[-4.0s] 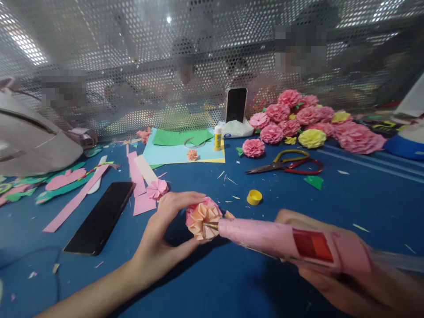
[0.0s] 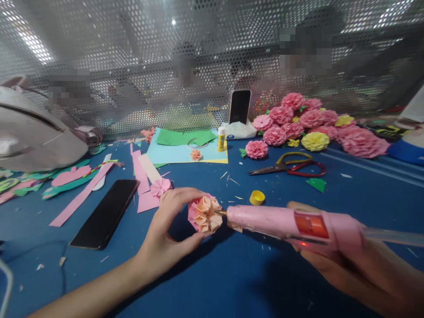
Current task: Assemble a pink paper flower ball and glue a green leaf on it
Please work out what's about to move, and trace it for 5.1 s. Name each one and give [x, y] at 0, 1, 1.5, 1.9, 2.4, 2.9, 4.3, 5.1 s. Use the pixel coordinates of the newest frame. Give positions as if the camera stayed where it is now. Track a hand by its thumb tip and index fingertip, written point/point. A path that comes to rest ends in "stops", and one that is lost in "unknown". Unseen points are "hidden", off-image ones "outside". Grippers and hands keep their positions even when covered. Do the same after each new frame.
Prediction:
pink hot glue gun: [306, 230] [300, 222] [342, 195] [343, 209] [343, 232] stops
peach and pink paper flower ball: [205, 214] [200, 207] [190, 196] [195, 202] [205, 218] [208, 236] [208, 240] [206, 240]
folded peach paper petal: [235, 227] [235, 227] [235, 227] [235, 227] [235, 227] [236, 222] [217, 241] [211, 238]
left hand: [206, 227]/[206, 198] [202, 221]/[196, 192] [191, 206]/[183, 184] [197, 212]/[191, 189] [205, 230]/[202, 202] [209, 253]/[208, 218] [212, 255]/[210, 223] [215, 257]/[211, 225]
right hand: [298, 242]/[263, 219] [305, 244]/[285, 254] [335, 209]/[330, 196] unknown

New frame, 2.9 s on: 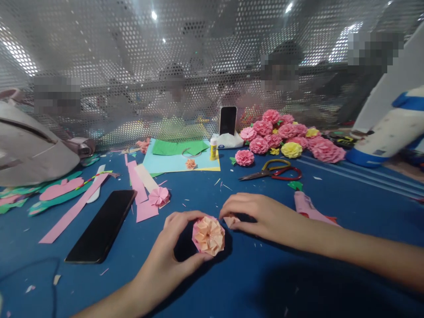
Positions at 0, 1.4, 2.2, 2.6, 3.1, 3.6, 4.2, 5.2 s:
peach and pink paper flower ball: [208, 236] [208, 239] [206, 240] [205, 240] [200, 237] [201, 241] [202, 240] [205, 250]
folded peach paper petal: [231, 222] [217, 238] [211, 236] [208, 236] [205, 237] [205, 241] hidden hidden
left hand: [210, 251]/[207, 219] [212, 253]/[208, 225] [215, 255]/[209, 226] [216, 256]/[209, 229] [212, 250]/[208, 216] [215, 261]/[208, 220] [212, 259]/[209, 217] [214, 267]/[215, 228]
right hand: [227, 223]/[222, 221] [224, 240]/[209, 242] [220, 239]/[221, 246] [213, 243]/[213, 249] [213, 242]/[209, 244] [212, 242]/[208, 248] [208, 257]/[200, 207] [203, 294]/[196, 247]

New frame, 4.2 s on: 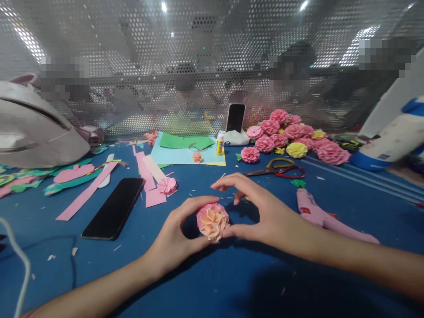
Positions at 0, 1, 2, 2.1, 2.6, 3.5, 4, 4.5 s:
peach and pink paper flower ball: [213, 222] [217, 229] [215, 226] [214, 225] [211, 216] [214, 219] [220, 215] [221, 219]
left hand: [221, 238]/[220, 203] [223, 245]/[227, 210] [223, 245]/[223, 205] [224, 246]/[220, 203] [220, 234]/[215, 202] [215, 217]/[221, 221] [230, 249]/[213, 201] [231, 250]/[217, 205]
right hand: [219, 235]/[212, 193] [216, 262]/[208, 227] [215, 249]/[202, 220] [219, 223]/[202, 212] [234, 240]/[206, 201] [212, 235]/[201, 206] [217, 226]/[207, 201] [217, 227]/[209, 207]

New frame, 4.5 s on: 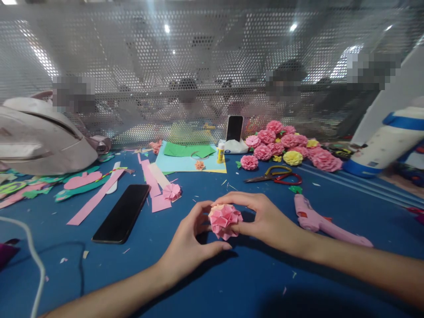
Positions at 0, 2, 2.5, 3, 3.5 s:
peach and pink paper flower ball: [225, 221] [219, 225] [218, 223] [222, 226] [219, 229]
left hand: [235, 248]/[220, 208] [227, 246]/[245, 247] [230, 244]/[243, 249] [213, 237]/[221, 247] [210, 244]/[215, 245]

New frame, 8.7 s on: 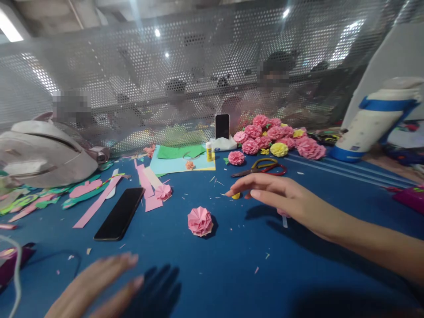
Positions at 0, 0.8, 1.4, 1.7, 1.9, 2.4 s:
small folded pink paper flower: [163, 192] [172, 190] [198, 210] [201, 212] [200, 212] [197, 210]
left hand: [138, 262]/[148, 242] [173, 197]/[172, 177] [192, 217]/[206, 206] [192, 217]/[207, 211] [195, 215]/[207, 211] [198, 229]/[191, 187]
right hand: [247, 190]/[232, 191] [305, 201]/[296, 202] [292, 217]/[287, 225] [250, 231]/[232, 221] [209, 221]/[199, 213] [198, 207]/[196, 212]

